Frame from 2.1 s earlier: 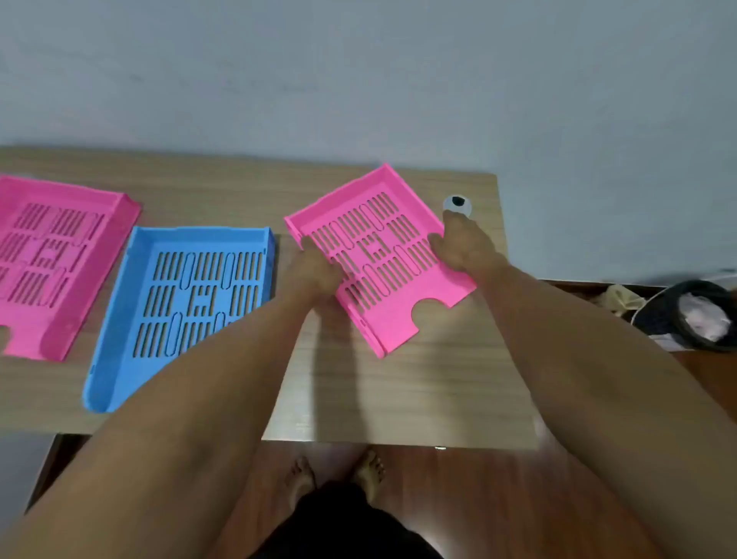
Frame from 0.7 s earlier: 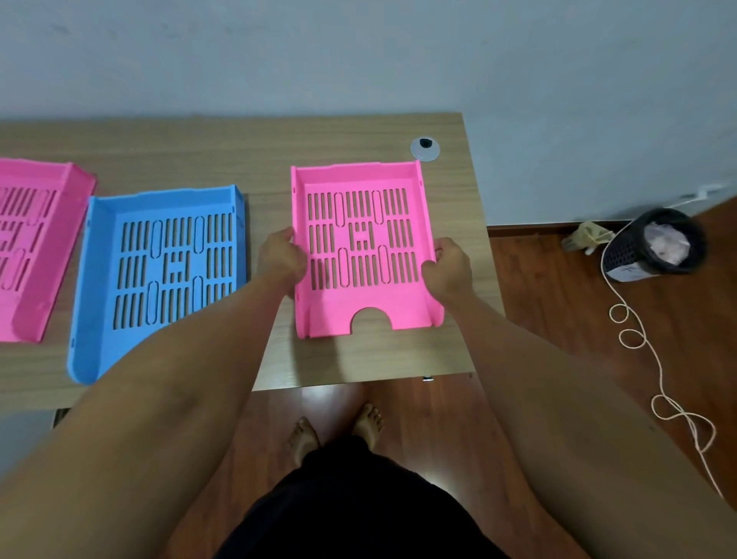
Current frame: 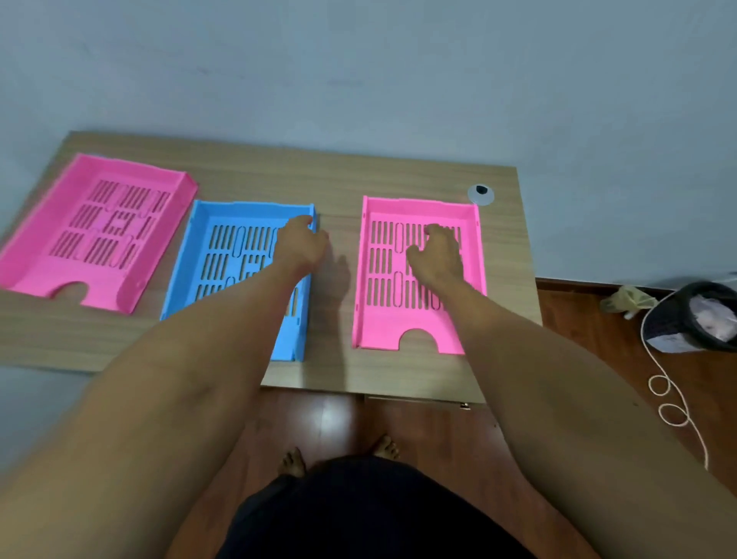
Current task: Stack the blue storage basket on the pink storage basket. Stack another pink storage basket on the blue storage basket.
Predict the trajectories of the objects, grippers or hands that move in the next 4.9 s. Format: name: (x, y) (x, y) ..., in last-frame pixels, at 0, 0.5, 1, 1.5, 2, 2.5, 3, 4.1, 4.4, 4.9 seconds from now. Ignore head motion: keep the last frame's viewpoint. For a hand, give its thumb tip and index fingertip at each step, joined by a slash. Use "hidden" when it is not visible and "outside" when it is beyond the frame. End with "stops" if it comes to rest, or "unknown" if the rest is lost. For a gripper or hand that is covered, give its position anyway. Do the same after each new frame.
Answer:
blue storage basket: (248, 269) (248, 269) (249, 270) (267, 236) (373, 230) (422, 252) stops
left hand: (321, 232)/(307, 223) (199, 258)/(190, 244) (177, 300)/(178, 276) (186, 255)/(191, 251) (296, 253)/(309, 241) (364, 268)/(365, 258) (362, 269)/(367, 274) (315, 251)/(304, 238) (216, 238)/(210, 222) (25, 247)/(30, 231)
right hand: (414, 249)/(429, 231) (300, 273)/(311, 259) (296, 310)/(299, 291) (325, 280)/(325, 248) (439, 267)/(434, 252) (480, 279)/(483, 272) (489, 279)/(477, 288) (449, 230)/(445, 237) (332, 231)/(336, 226) (142, 245)/(164, 233)

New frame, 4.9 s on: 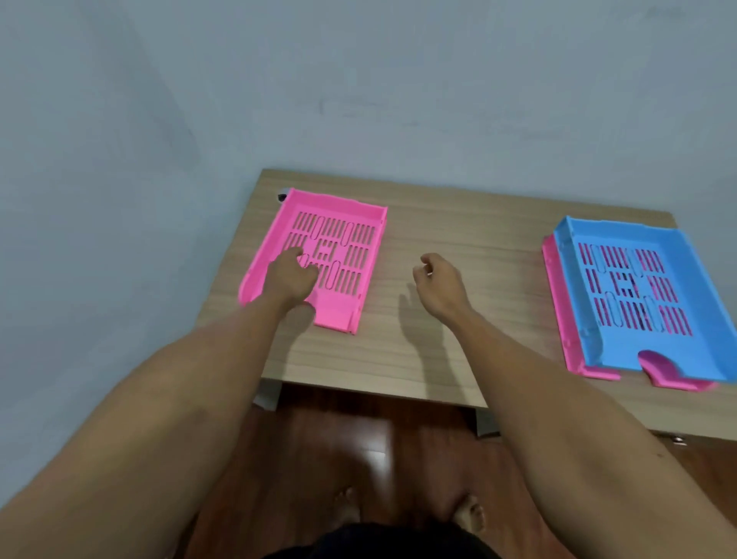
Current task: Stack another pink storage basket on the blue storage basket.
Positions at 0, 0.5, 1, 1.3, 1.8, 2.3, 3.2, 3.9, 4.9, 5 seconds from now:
pink storage basket: (324, 251) (323, 251) (324, 273) (349, 254) (462, 225) (599, 237) (632, 267) (636, 269) (625, 269) (626, 268)
left hand: (312, 269)/(304, 255) (253, 292)/(244, 285) (262, 320)/(274, 308) (278, 300)/(292, 286) (397, 270)/(410, 259) (565, 288)/(566, 282) (613, 307)/(602, 298) (628, 299)/(618, 299) (622, 292)/(615, 305) (621, 292)/(617, 307)
right hand: (419, 270)/(423, 261) (357, 302)/(364, 288) (384, 311)/(381, 303) (410, 301)/(406, 292) (550, 291)/(542, 275) outside/(716, 290) outside outside outside/(709, 317) outside/(708, 317)

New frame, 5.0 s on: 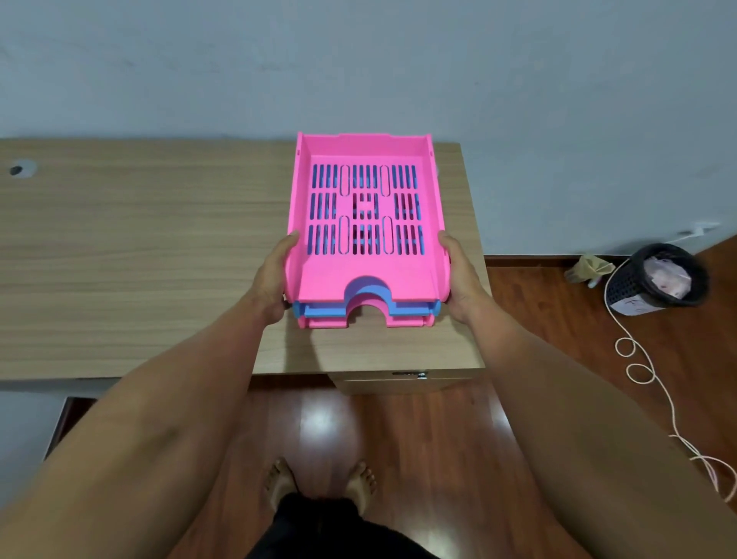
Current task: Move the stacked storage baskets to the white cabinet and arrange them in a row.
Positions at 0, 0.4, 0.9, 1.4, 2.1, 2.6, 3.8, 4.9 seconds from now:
pink storage basket: (366, 254) (348, 242) (219, 232) outside hidden hidden hidden hidden
blue storage basket: (366, 234) (346, 221) (204, 210) outside hidden hidden hidden hidden
pink storage basket: (366, 207) (340, 195) (161, 184) outside hidden hidden hidden hidden
left hand: (299, 235)/(319, 251) (266, 223)/(291, 236) (51, 248)/(112, 249) outside unknown
right hand: (436, 235)/(415, 249) (416, 216)/(402, 233) (266, 194)/(273, 212) outside unknown

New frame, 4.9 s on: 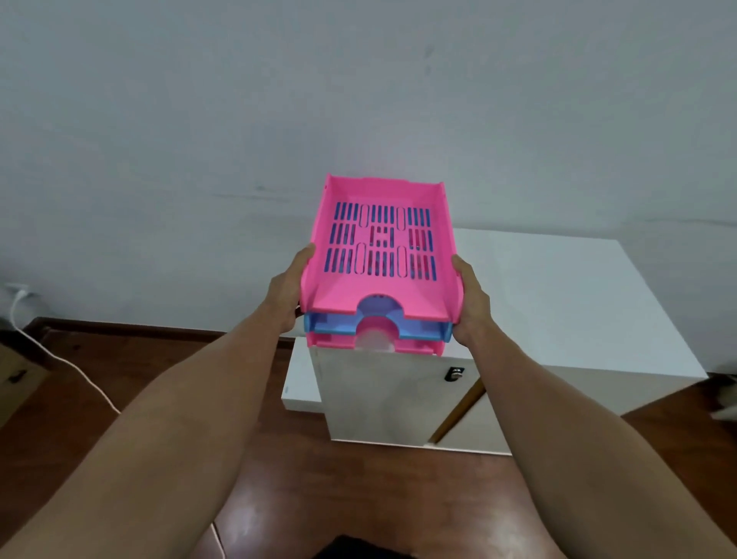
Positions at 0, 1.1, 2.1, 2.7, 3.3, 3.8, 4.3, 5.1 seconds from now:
pink storage basket: (379, 280) (383, 256) stops
blue storage basket: (380, 262) (384, 237) stops
pink storage basket: (382, 239) (386, 216) (403, 208) (519, 216) (515, 284) (498, 286) (489, 264) (491, 261)
left hand: (315, 249)/(324, 267) (326, 220)/(335, 236) (330, 242)/(346, 232) (469, 267)/(469, 245) (477, 342)/(473, 313) (461, 335)/(426, 328) (460, 300)/(422, 312) (457, 314)/(416, 314)
right hand: (445, 261)/(433, 274) (443, 228)/(436, 240) (477, 259)/(458, 249) (620, 277)/(599, 264) (615, 340)/(593, 326) (582, 342)/(570, 333) (566, 313)/(550, 304) (539, 301)/(557, 269)

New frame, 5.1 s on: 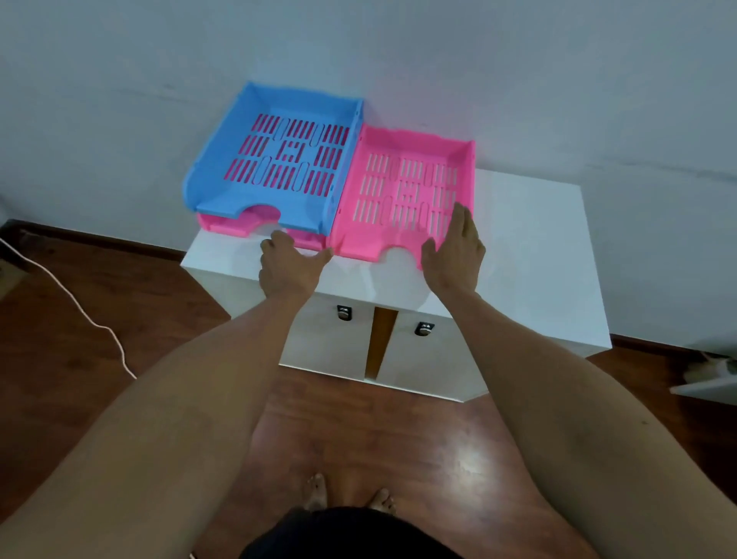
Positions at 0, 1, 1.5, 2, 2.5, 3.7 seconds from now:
blue storage basket: (289, 152) (286, 152) (314, 122) (459, 134) (552, 187) (530, 216)
left hand: (332, 248)/(291, 244) (191, 184)/(197, 175) (207, 157)/(212, 141) (364, 178)/(369, 159) (485, 242)/(470, 213) (481, 258)/(455, 230)
right hand: (432, 242)/(461, 208) (330, 215)/(330, 196) (362, 207)/(355, 183) (540, 235)/(525, 213) (665, 287)/(646, 262) (613, 292)/(597, 268)

